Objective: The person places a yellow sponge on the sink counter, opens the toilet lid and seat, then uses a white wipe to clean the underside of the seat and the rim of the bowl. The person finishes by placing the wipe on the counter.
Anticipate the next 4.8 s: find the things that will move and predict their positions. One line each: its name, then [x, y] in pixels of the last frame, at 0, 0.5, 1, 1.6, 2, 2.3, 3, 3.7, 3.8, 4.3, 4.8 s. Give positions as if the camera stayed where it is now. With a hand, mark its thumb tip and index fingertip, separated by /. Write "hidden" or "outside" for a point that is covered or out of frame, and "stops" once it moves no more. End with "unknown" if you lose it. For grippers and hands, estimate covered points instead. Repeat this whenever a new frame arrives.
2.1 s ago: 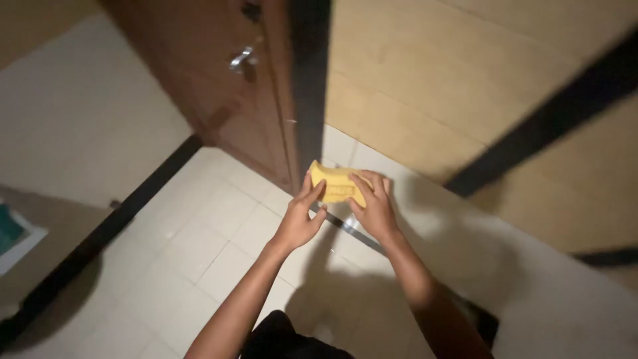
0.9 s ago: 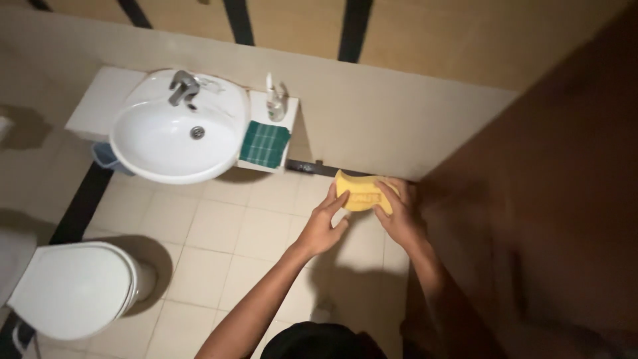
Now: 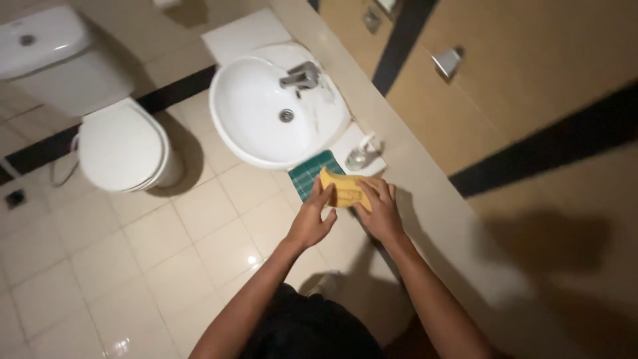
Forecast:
yellow sponge: [345, 190] [336, 146] [343, 115] [343, 129] [342, 133] [332, 134] stops
left hand: [334, 213]/[330, 184] [326, 164]/[319, 136] [334, 140]/[326, 108] [336, 143]/[330, 127] [332, 151]/[328, 129] [334, 160]/[327, 136] [333, 158]/[326, 137] [261, 192]/[231, 169] [243, 209]/[209, 189] [165, 296]/[108, 295] [96, 355]/outside
right hand: [358, 207]/[359, 182] [345, 162]/[338, 138] [353, 126]/[341, 102] [352, 125]/[342, 118] [354, 136]/[344, 131] [348, 135]/[341, 128] [345, 140]/[336, 132] [318, 148]/[302, 119] [303, 162]/[286, 133] [222, 223]/[194, 193] [137, 272]/[103, 238]

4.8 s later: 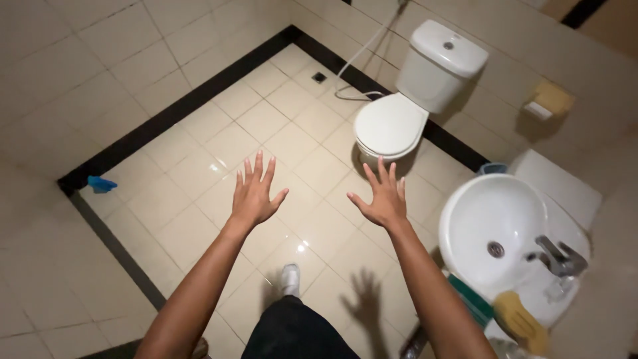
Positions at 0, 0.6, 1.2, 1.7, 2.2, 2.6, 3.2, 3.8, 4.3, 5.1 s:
white toilet lid: [389, 127] [389, 127] [389, 127] [389, 127] [389, 127] [389, 127] [389, 127] [389, 127] [390, 125] [395, 105]
left hand: [286, 192]/[272, 158] [257, 143]/[242, 114] [227, 123]/[207, 97] [265, 93]/[246, 71] [317, 60]/[300, 41] [346, 62]/[338, 43] [358, 99]/[360, 84] [356, 140]/[367, 124] [354, 139]/[364, 125] [375, 106]/[381, 97]
right hand: [349, 197]/[366, 165] [303, 145]/[317, 121] [277, 116]/[285, 90] [306, 86]/[309, 62] [366, 60]/[367, 39] [397, 68]/[403, 50] [392, 109]/[401, 96] [362, 140]/[372, 121] [361, 144]/[367, 127] [383, 110]/[389, 99]

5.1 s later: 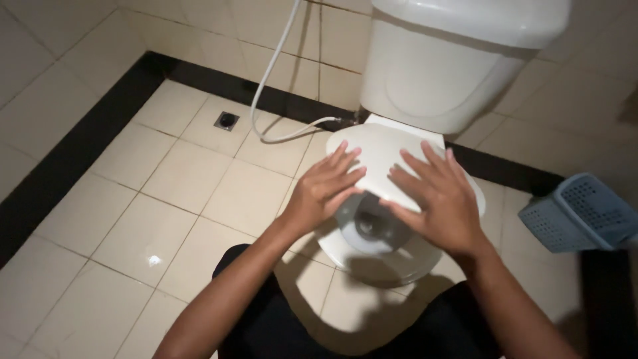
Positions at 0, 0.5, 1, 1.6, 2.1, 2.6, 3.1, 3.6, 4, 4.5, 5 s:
white toilet lid: [401, 168] [427, 94] [441, 86] [441, 85] [424, 87] stops
white toilet seat: [379, 249] [379, 249] [379, 249] [379, 249] [379, 249] [379, 249] [386, 218] [387, 217] [392, 205] [416, 143] [434, 80]
left hand: [357, 196]/[365, 171] [410, 73]/[424, 51] [431, 31]/[435, 10] [431, 32]/outside [340, 195]/[345, 158] [322, 274]/[330, 243] [332, 252]/[333, 243] [318, 255]/[326, 238] [339, 237]/[345, 221] [395, 103]/[405, 84] [434, 43]/outside
right hand: [386, 208]/[392, 173] [465, 73]/[463, 55] [490, 12]/outside [495, 6]/outside [426, 137]/[448, 92] [353, 286]/[364, 253] [360, 287]/[360, 260] [371, 287]/[371, 261] [394, 260]/[391, 232] [465, 105]/[472, 102] [501, 8]/outside

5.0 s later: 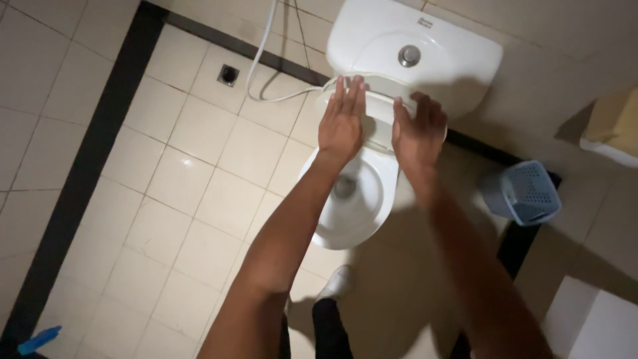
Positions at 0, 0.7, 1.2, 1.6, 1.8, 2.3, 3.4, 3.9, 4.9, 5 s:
left hand: [357, 123]/[361, 84] [354, 108]/[362, 67] [332, 147]/[318, 96] [258, 184]/[229, 140] [204, 220]/[166, 184] outside outside outside outside outside
right hand: [398, 117]/[397, 99] [399, 120]/[401, 86] [372, 148]/[382, 106] [312, 192]/[311, 150] [266, 218]/[257, 176] [148, 344]/[120, 312] outside outside outside outside

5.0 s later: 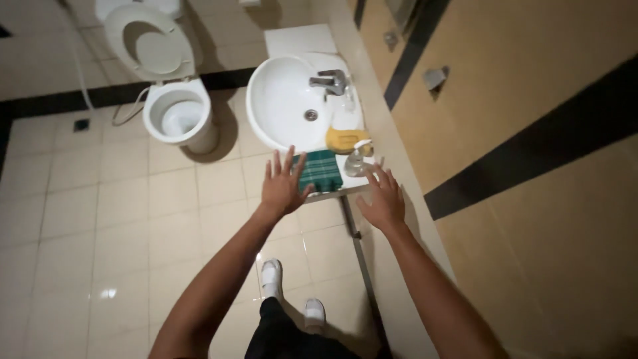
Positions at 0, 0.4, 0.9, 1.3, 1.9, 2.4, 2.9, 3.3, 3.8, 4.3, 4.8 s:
clear spray bottle with white trigger: [357, 161] [357, 161] [357, 161] [360, 154] [349, 158] [323, 174] [269, 207] [226, 218] [163, 236] [78, 242] [6, 256]
left hand: [310, 186]/[301, 152] [350, 184]/[352, 152] [359, 168]/[364, 141] [353, 162]/[364, 139] [343, 162]/[347, 137] [319, 180]/[316, 163] [262, 214]/[261, 202] [219, 228]/[215, 217] [140, 251]/[134, 245] [47, 268]/[7, 268] outside
right hand: [358, 199]/[366, 170] [369, 194]/[383, 166] [357, 169]/[378, 142] [358, 156]/[375, 137] [352, 159]/[357, 138] [321, 182]/[320, 159] [265, 218]/[263, 190] [228, 239]/[225, 200] [164, 246]/[132, 222] [81, 250]/[28, 244] [7, 258]/outside

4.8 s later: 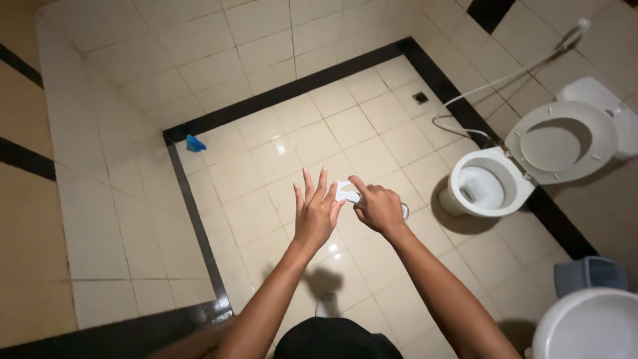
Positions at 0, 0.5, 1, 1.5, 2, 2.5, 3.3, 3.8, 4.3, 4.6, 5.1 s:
clear spray bottle with white trigger: [357, 196] [379, 164] [446, 123] [496, 102] [535, 89] [550, 90] [539, 94] [559, 120] [592, 132] [614, 125] outside
left hand: [345, 203]/[336, 182] [368, 169]/[361, 151] [437, 126]/[429, 111] [488, 101]/[480, 88] [524, 89]/[521, 75] [542, 90]/[541, 82] [534, 93]/[530, 82] [550, 121]/[548, 110] [577, 131]/[580, 120] [607, 121]/[608, 111] [627, 127]/[632, 115]
right hand: [359, 204]/[353, 177] [375, 172]/[376, 148] [440, 135]/[439, 109] [490, 113]/[492, 88] [529, 100]/[536, 79] [546, 103]/[557, 81] [537, 106]/[540, 87] [556, 131]/[560, 117] [583, 136]/[592, 123] [605, 134]/[611, 124] [627, 134]/outside

